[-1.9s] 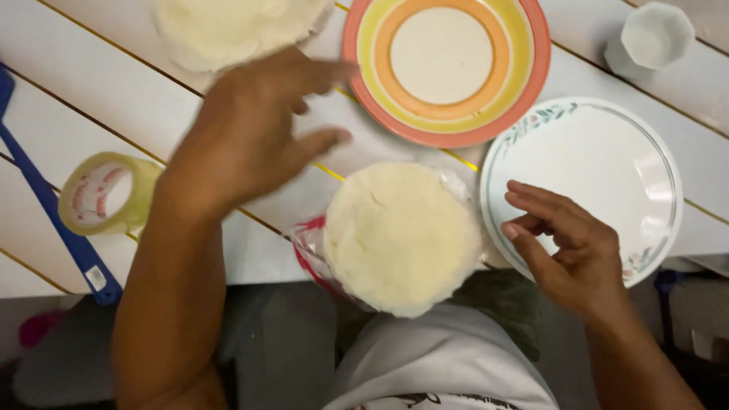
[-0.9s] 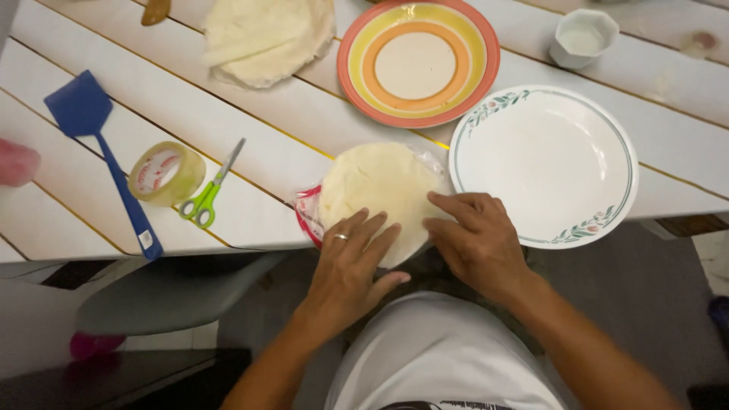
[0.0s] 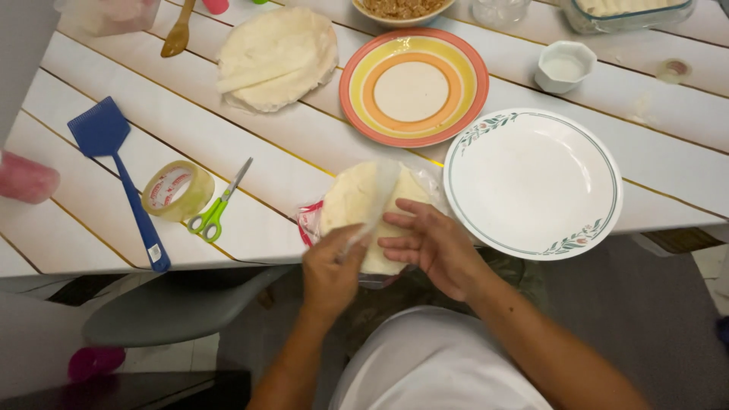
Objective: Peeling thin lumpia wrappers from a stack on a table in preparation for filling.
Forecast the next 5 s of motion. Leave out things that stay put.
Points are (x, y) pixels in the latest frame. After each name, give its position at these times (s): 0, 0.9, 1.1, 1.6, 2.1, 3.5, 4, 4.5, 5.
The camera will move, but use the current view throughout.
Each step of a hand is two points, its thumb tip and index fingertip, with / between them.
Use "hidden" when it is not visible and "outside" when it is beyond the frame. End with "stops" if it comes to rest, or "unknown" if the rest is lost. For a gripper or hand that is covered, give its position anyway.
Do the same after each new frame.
thin round lumpia wrapper: (379, 207) (407, 223) (401, 229) (389, 220) (386, 219) (382, 235) (379, 241) (390, 241) (388, 235)
left hand: (362, 238)/(367, 231) (350, 219)/(324, 184) (364, 215)/(348, 178) (344, 205)/(346, 200) (329, 207)/(331, 205) (332, 209)/(335, 207) (348, 207)/(353, 205) (346, 220)/(352, 200) (360, 230)/(356, 212)
right hand: (421, 208)/(397, 202) (428, 213)/(412, 210) (421, 218)/(405, 217) (430, 207)/(423, 197) (414, 196)/(411, 189) (441, 220)/(429, 223) (426, 221)/(418, 226) (438, 209)/(432, 216) (424, 188)/(420, 187)

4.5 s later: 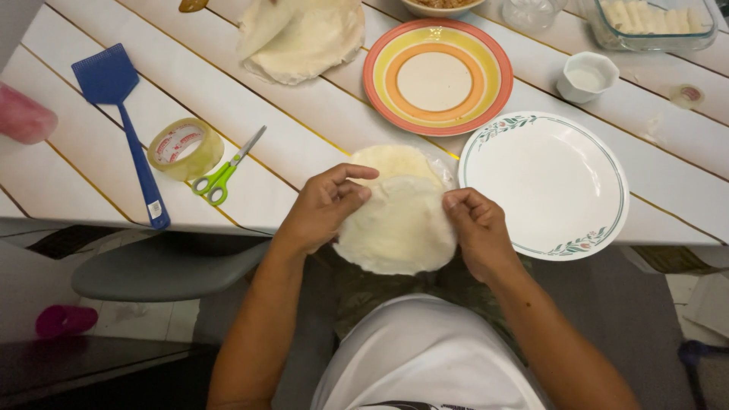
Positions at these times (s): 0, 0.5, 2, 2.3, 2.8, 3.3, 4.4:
thin round lumpia wrapper: (398, 225) (394, 220) (394, 189) (389, 190) (388, 192) (395, 196) (387, 197)
left hand: (364, 196)/(372, 176) (375, 209)/(372, 191) (405, 239)/(395, 205) (405, 235)/(399, 208) (402, 232)/(396, 209) (398, 234)/(393, 214) (397, 232)/(391, 214)
right hand: (452, 198)/(445, 205) (443, 175)/(438, 173) (411, 240)/(414, 205) (401, 241)/(410, 206) (402, 250)/(411, 211) (425, 233)/(420, 214) (406, 239)/(409, 232)

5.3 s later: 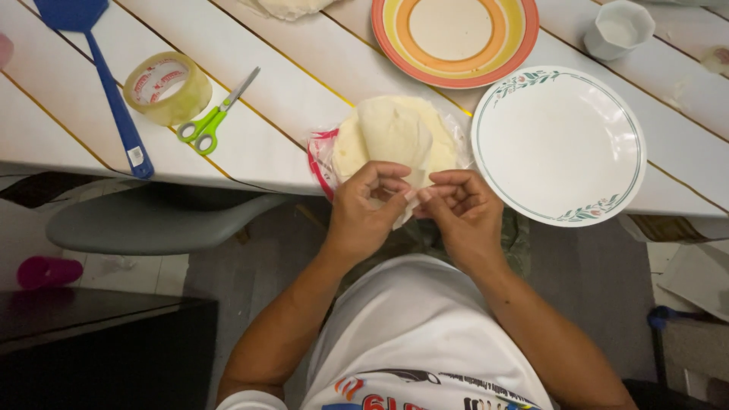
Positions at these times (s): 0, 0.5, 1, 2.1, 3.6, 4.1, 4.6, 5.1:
thin round lumpia wrapper: (400, 154) (398, 156) (387, 155) (392, 157) (389, 153) (384, 160) (383, 162) (380, 164)
left hand: (411, 193)/(406, 171) (400, 186)/(392, 166) (403, 190)/(398, 167) (395, 175)/(383, 150) (413, 175)/(399, 162) (403, 172)/(401, 169) (399, 173)/(401, 173) (410, 183)/(403, 176)
right hand: (424, 193)/(434, 178) (427, 189)/(437, 176) (417, 186)/(423, 174) (408, 179)/(417, 168) (409, 185)/(410, 180) (411, 183)/(413, 174) (419, 177)/(419, 176) (414, 171)/(411, 166)

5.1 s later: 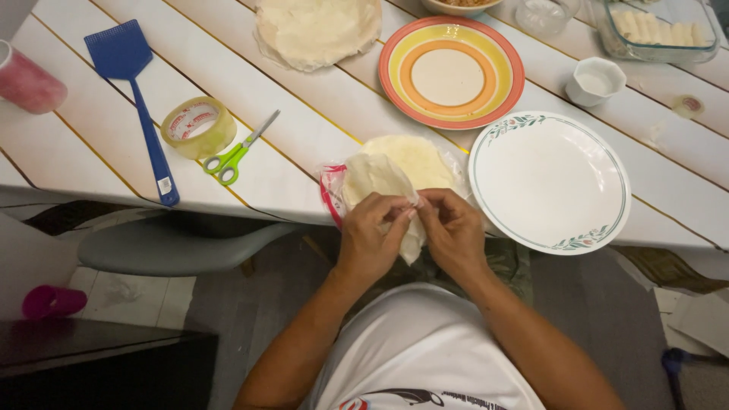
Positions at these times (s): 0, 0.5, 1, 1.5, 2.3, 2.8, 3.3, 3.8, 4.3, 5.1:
left hand: (414, 210)/(408, 204) (409, 215)/(414, 197) (416, 216)/(423, 198) (414, 213)/(422, 197) (420, 216)/(423, 191) (420, 215)/(423, 195) stops
right hand: (417, 200)/(415, 196) (419, 205)/(425, 182) (432, 199)/(432, 194) (417, 207)/(433, 192) (432, 201)/(437, 188) (441, 195)/(446, 181) (446, 193)/(451, 180) (433, 193)/(442, 180) (441, 191)/(449, 184) (441, 193)/(443, 179)

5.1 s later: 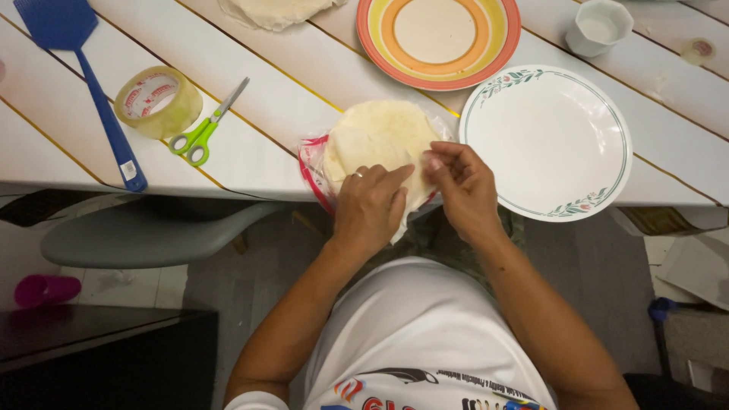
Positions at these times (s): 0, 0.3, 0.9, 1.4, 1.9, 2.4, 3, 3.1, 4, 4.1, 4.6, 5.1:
thin round lumpia wrapper: (375, 169) (376, 168) (375, 169) (377, 168) (376, 168) (385, 169) (390, 168) (388, 165) (377, 160) (374, 160) (371, 165) (365, 165)
left hand: (403, 190)/(410, 169) (402, 190)/(410, 170) (404, 191)/(412, 169) (403, 193)/(408, 172) (405, 193)/(413, 172) (401, 192)/(411, 170) (402, 182)/(406, 157) (400, 178)/(404, 154) (401, 177)/(384, 145) (396, 174)/(381, 147) (394, 171)/(381, 150) (392, 169)/(384, 162)
right hand: (431, 162)/(432, 146) (414, 173)/(415, 157) (432, 161)/(434, 153) (415, 166)/(421, 159) (435, 157)/(441, 150) (598, 108)/(607, 100) (695, 126)/(698, 85) (677, 106)/(680, 85) (409, 163)/(413, 155) (408, 165)/(412, 156) (408, 168)/(408, 161) (398, 178)/(396, 169)

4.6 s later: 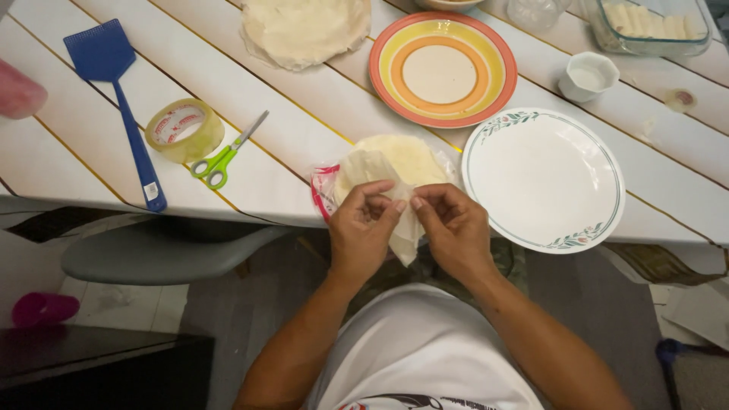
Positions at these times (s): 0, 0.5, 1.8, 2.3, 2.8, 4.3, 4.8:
left hand: (402, 203)/(391, 183) (400, 200)/(393, 194) (390, 203)/(394, 202) (398, 201)/(393, 199) (403, 204)/(400, 204) (388, 202)/(387, 206) (398, 201)/(395, 203)

